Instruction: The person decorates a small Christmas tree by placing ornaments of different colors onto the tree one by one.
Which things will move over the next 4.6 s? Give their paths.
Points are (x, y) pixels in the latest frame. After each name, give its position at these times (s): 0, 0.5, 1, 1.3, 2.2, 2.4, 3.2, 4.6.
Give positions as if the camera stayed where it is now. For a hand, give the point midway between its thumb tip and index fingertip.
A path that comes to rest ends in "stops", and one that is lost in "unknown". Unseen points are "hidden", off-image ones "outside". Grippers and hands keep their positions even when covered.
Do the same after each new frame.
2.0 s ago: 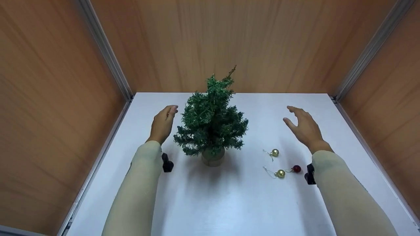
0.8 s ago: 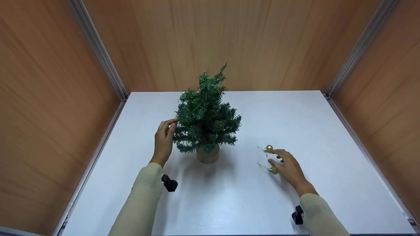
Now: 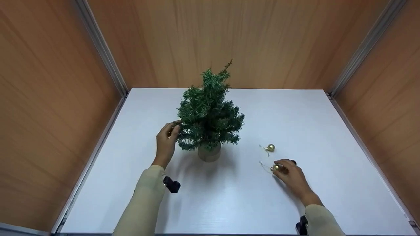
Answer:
gold ball ornament: (276, 168) (276, 169) (277, 170) (277, 170) (274, 168) (274, 168) (272, 164) (269, 162)
left hand: (177, 123) (178, 126) (177, 127) (177, 127) (171, 123) (168, 123) (190, 141) (210, 145)
right hand: (270, 168) (272, 169) (272, 170) (272, 170) (270, 168) (269, 168) (267, 165) (264, 162)

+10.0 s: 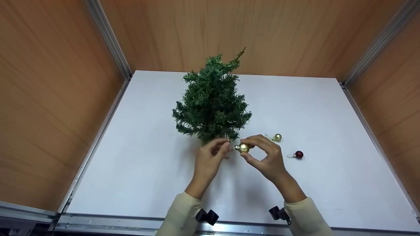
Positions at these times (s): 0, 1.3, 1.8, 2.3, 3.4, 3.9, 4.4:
gold ball ornament: (243, 149) (240, 153) (231, 158) (228, 158) (228, 155) (229, 149) (225, 139)
left hand: (226, 143) (226, 141) (228, 142) (230, 144) (229, 142) (226, 136) (221, 127)
right hand: (238, 148) (234, 153) (226, 159) (224, 158) (226, 145) (226, 138) (224, 127)

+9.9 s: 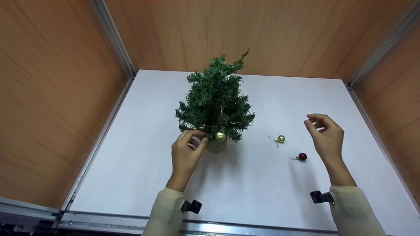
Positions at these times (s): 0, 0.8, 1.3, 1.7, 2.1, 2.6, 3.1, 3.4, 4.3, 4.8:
right hand: (304, 119) (315, 126) (315, 141) (309, 149) (302, 153) (299, 155) (299, 155) (298, 155) (297, 152) (297, 150)

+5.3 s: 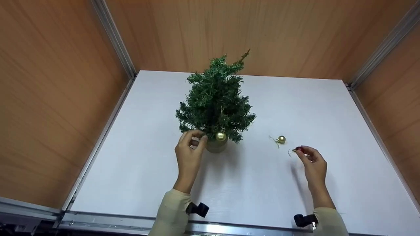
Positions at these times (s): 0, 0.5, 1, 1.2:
red ball ornament: (299, 150) (299, 149) (299, 142) (299, 142)

